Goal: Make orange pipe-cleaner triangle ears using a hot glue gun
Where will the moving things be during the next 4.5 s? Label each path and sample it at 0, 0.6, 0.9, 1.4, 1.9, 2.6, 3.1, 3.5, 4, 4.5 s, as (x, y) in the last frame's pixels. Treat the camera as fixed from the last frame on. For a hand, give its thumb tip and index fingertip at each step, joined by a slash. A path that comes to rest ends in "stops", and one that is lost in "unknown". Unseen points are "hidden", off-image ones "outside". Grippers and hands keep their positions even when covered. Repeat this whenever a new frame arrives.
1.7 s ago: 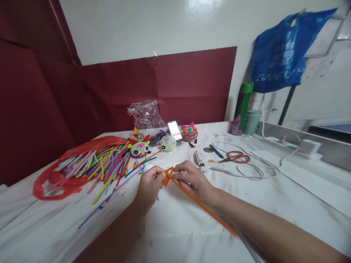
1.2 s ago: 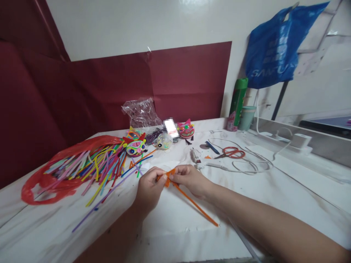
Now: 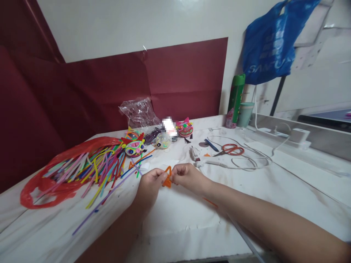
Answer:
orange pipe-cleaner triangle: (167, 178) (168, 177) (165, 175) (163, 173) (167, 181) (169, 183) (171, 183) (171, 184) (167, 180) (165, 174)
left hand: (165, 173)/(165, 179) (165, 174)/(166, 179) (166, 175)/(166, 177) (164, 174)/(164, 175) (170, 185)/(170, 187) (171, 187)/(168, 190) (173, 188)/(171, 189) (172, 190)/(171, 190) (170, 181)/(169, 185) (167, 175)/(166, 177)
right hand: (173, 180)/(172, 181) (173, 180)/(172, 181) (169, 179)/(169, 180) (168, 179)/(168, 182) (176, 169)/(172, 172) (186, 162)/(183, 155) (171, 174)/(176, 179) (168, 178)/(172, 180) (170, 170)/(171, 175) (170, 177)/(170, 181)

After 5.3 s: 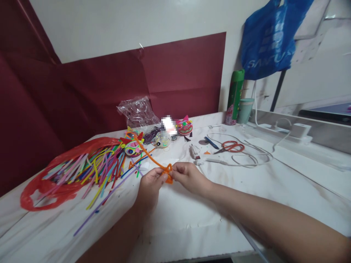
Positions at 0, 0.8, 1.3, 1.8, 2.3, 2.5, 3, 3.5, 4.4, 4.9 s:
orange pipe-cleaner triangle: (168, 174) (171, 184) (163, 176) (166, 178) (166, 182) (167, 180) (164, 179) (162, 174) (167, 185) (164, 177)
left hand: (168, 174)/(167, 174) (170, 182)/(171, 186) (161, 174)/(162, 176) (164, 174)/(166, 176) (165, 175)/(165, 179) (164, 173)/(165, 178) (162, 172)/(163, 177) (165, 174)/(165, 177) (171, 187)/(169, 191) (168, 178)/(166, 183)
right hand: (170, 173)/(175, 179) (171, 174)/(171, 175) (172, 173)/(168, 176) (165, 178)/(171, 181) (169, 181)/(172, 181) (170, 180)/(173, 180) (167, 181)/(169, 182) (168, 177)/(170, 180) (171, 177)/(170, 179) (177, 161)/(177, 166)

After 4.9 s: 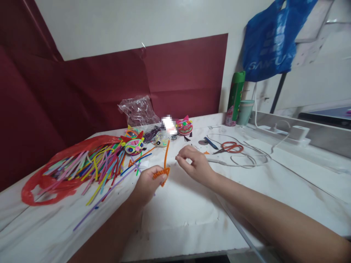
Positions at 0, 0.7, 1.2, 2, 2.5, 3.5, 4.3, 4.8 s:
left hand: (166, 176)/(165, 180) (165, 180)/(165, 184) (170, 178)/(166, 182) (169, 182)/(166, 183) (169, 177)/(168, 179) (162, 173)/(165, 173) (162, 169)/(166, 172) (165, 172)/(164, 177)
right hand: (176, 159)/(176, 164) (171, 176)/(171, 179) (167, 174)/(171, 176) (169, 175)/(173, 177) (168, 172)/(176, 175) (165, 174)/(170, 180) (166, 174)/(170, 178) (168, 179)/(170, 182)

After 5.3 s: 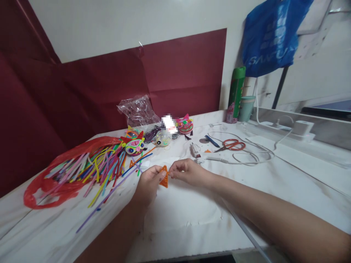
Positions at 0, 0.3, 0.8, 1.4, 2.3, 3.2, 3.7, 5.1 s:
orange pipe-cleaner triangle: (164, 178) (167, 184) (162, 173) (165, 175) (165, 177) (163, 177) (161, 173) (163, 172)
left hand: (165, 171)/(164, 175) (169, 179)/(168, 182) (164, 173)/(165, 176) (167, 173)/(162, 170) (165, 171)/(165, 171) (164, 172)/(163, 174) (160, 171)/(161, 172) (165, 171)/(166, 170)
right hand: (170, 175)/(170, 178) (172, 173)/(171, 174) (171, 172)/(167, 175) (171, 174)/(167, 179) (167, 173)/(168, 176) (172, 171)/(171, 174) (170, 171)/(168, 171) (168, 171)/(171, 176)

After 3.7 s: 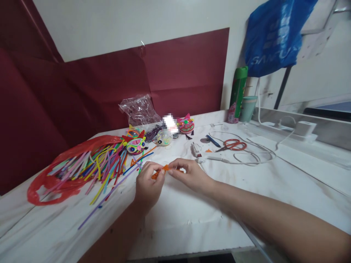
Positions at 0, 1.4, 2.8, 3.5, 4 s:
orange pipe-cleaner triangle: (162, 172) (164, 171) (169, 179) (158, 170) (166, 176)
left hand: (161, 170)/(162, 171) (166, 169)/(167, 169) (172, 180)/(171, 182) (159, 170)/(160, 171) (166, 171)/(168, 174)
right hand: (171, 170)/(169, 169) (170, 170)/(172, 175) (171, 167)/(174, 172) (172, 169)/(168, 172) (168, 174)/(172, 176)

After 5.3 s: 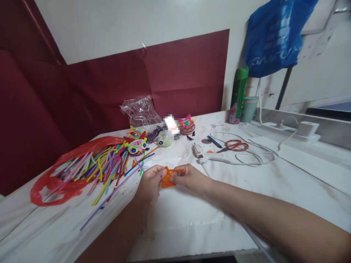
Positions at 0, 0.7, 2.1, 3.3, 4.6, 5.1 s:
orange pipe-cleaner triangle: (167, 178) (169, 174) (164, 175) (166, 170) (166, 173) (170, 176)
left hand: (168, 170)/(166, 173) (162, 165)/(169, 169) (162, 167)/(161, 169) (158, 163)/(162, 165) (164, 168)/(163, 169) (169, 171)/(166, 172)
right hand: (168, 182)/(175, 183) (171, 168)/(173, 172) (169, 177)/(171, 180) (170, 177)/(173, 178) (171, 175)/(172, 176) (172, 170)/(174, 171)

